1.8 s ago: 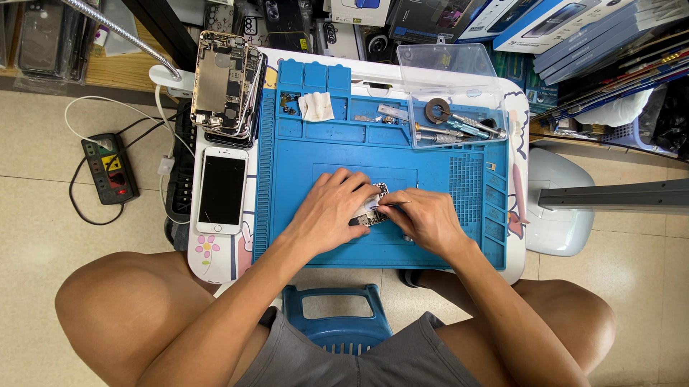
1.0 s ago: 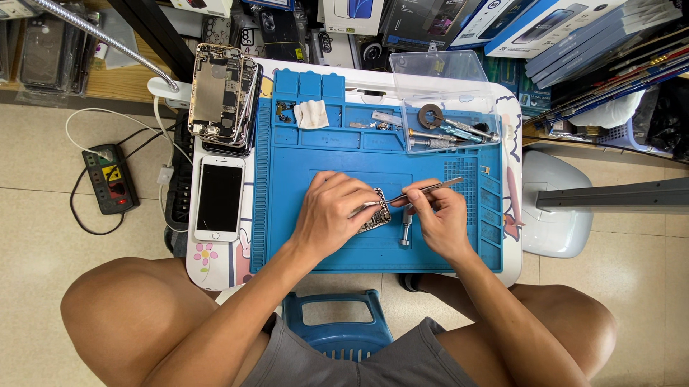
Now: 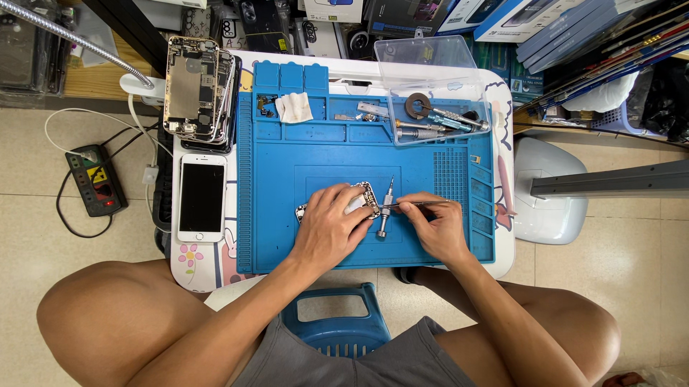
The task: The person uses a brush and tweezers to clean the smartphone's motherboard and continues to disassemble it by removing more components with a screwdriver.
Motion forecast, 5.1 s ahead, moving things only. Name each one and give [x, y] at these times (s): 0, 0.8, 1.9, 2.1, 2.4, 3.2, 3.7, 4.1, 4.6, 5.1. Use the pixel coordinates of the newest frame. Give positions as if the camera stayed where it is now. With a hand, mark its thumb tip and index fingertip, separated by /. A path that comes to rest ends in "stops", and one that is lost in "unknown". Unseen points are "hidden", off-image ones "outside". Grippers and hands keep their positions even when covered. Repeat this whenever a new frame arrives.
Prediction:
curved metal tweezers: [418, 203] [410, 205] [417, 200] [447, 187] [441, 187] [422, 178] stops
silver precision screwdriver: [385, 212] [385, 212] [385, 212] [385, 212] [385, 212] [392, 217] [403, 185] [381, 193] [369, 195] [373, 194]
right hand: [403, 200]/[395, 200] [398, 200]/[390, 205] [399, 200]/[395, 199] [429, 182]/[424, 178] [449, 188]/[435, 178] [405, 208]/[400, 211] [410, 194]/[409, 170] [388, 201]/[392, 188] [384, 202]/[386, 190] [384, 202]/[384, 190]

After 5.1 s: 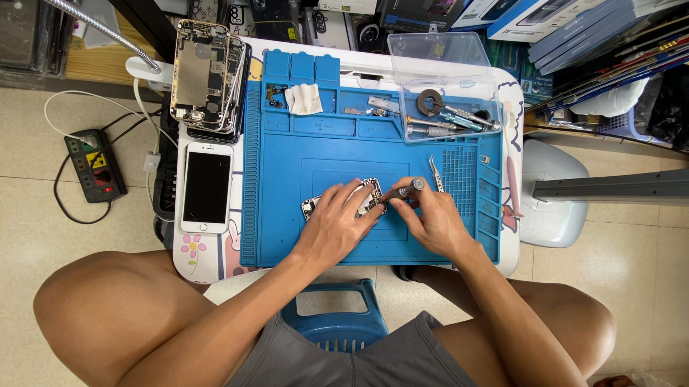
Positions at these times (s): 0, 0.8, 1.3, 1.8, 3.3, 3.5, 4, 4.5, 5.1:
silver precision screwdriver: [404, 191] [403, 194] [403, 197] [405, 196] [410, 191] [411, 191] [410, 192] [409, 193] [431, 186]
left hand: [376, 218]/[379, 208] [376, 217]/[379, 208] [376, 217]/[377, 206] [407, 199]/[416, 177] [371, 212]/[372, 205] stops
right hand: [392, 198]/[393, 187] [394, 203]/[393, 191] [394, 205]/[391, 193] [398, 206]/[395, 196] [396, 199]/[395, 190] [397, 199]/[396, 190] [395, 200]/[394, 189] [395, 200]/[395, 190] [412, 180]/[413, 172]

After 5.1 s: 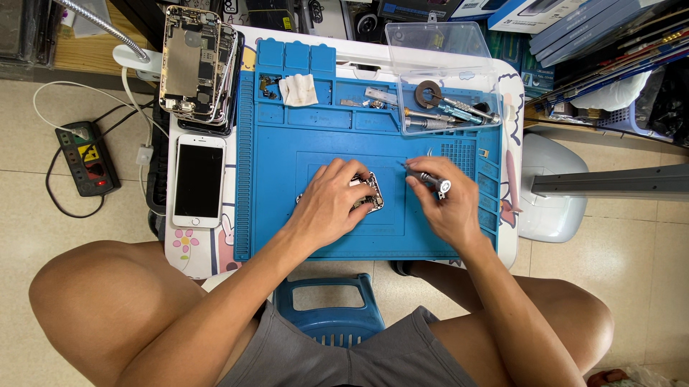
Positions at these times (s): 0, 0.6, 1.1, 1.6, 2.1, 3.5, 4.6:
curved metal tweezers: [430, 153] [430, 153] [430, 153] [430, 153] [430, 153] [436, 188] [416, 195]
silver precision screwdriver: [428, 181] [441, 167] [477, 105] [465, 90] [471, 100] stops
right hand: [409, 174]/[410, 166] [434, 165]/[427, 163] [482, 114]/[478, 100] [483, 103]/[472, 102] [463, 130]/[470, 131] [423, 186]/[407, 186] [390, 192]/[392, 205]

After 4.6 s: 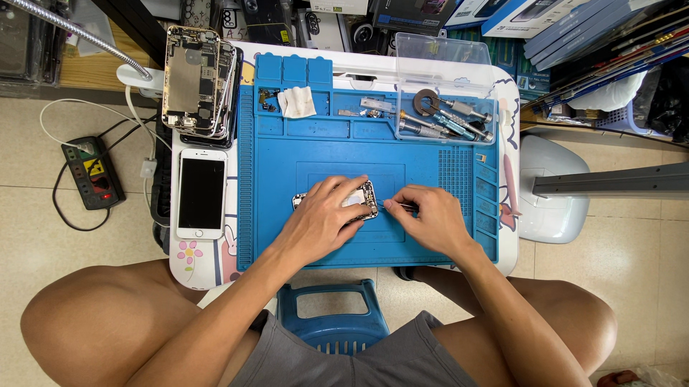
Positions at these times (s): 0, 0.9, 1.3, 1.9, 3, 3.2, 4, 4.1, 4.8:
right hand: [389, 199]/[392, 212] [387, 202]/[393, 214] [387, 201]/[393, 216] [388, 201]/[393, 215] [391, 197]/[394, 208] [389, 198]/[394, 210] [395, 214]/[396, 213] stops

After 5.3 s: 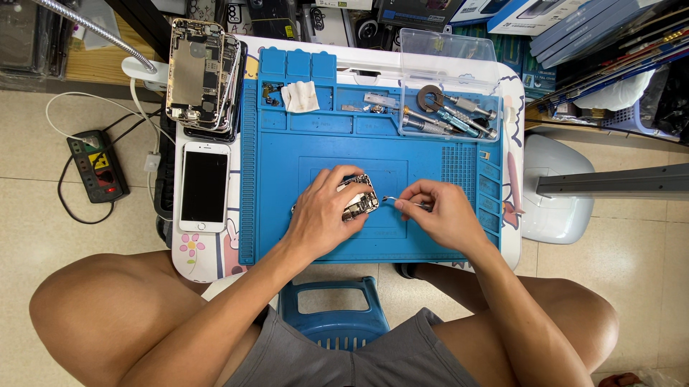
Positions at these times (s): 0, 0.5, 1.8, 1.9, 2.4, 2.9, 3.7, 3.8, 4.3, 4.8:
opened smartphone chassis with motherboard: [344, 202] [343, 198] [353, 215] [353, 215] [355, 215] [356, 216] [364, 217] [363, 217] [361, 216] [357, 216]
curved metal tweezers: [416, 203] [439, 184] [410, 189] [413, 191] [413, 195] [418, 194] [432, 196] [431, 195] [419, 200] [413, 201]
left hand: [362, 217]/[367, 193] [371, 201]/[349, 155] [374, 201]/[373, 183] [373, 201]/[372, 183] [376, 203]/[376, 188] [378, 207]/[380, 195] [387, 211]/[389, 201] [386, 212]/[388, 202] [380, 208]/[384, 197] [379, 207]/[380, 193]
right hand: [402, 205]/[400, 205] [421, 182]/[423, 177] [396, 177]/[386, 174] [395, 176]/[385, 175] [393, 182]/[385, 183] [395, 183]/[389, 185] [408, 187]/[396, 190] [408, 189]/[395, 190] [398, 189]/[396, 187] [393, 187]/[392, 186]

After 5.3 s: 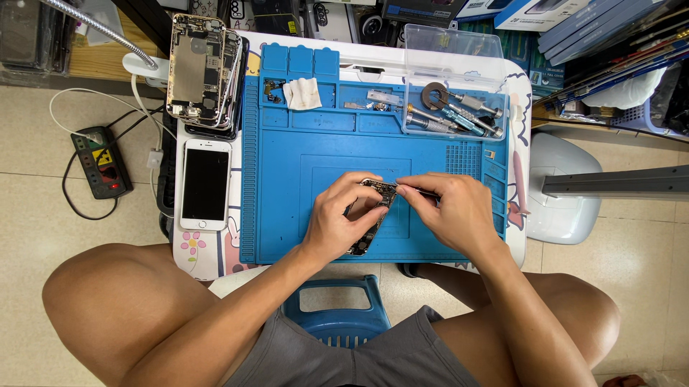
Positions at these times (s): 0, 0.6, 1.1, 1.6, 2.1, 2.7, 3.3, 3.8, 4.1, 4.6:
opened smartphone chassis with motherboard: [362, 215] [358, 216] [352, 226] [348, 228] [351, 226] stops
curved metal tweezers: [425, 193] [427, 196] [421, 203] [413, 204] [420, 192] [406, 191] [441, 174] [417, 186] [417, 184] [390, 188]
tiny phone component: hidden hidden hidden hidden hidden [379, 194] [401, 189] [398, 191] [401, 188] [376, 192]
left hand: [384, 207]/[382, 199] [376, 194]/[382, 175] [374, 200]/[379, 185] [375, 200]/[371, 187] [374, 199]/[366, 187] [371, 196]/[363, 179] [366, 195]/[356, 181] stops
right hand: [405, 185]/[398, 185] [409, 191]/[399, 191] [401, 198]/[391, 200] [391, 198]/[384, 203] [394, 199]/[393, 199] [382, 201]/[382, 203] [425, 172]/[424, 174] [405, 193]/[407, 191] [405, 193]/[405, 192] [380, 194]/[381, 195]

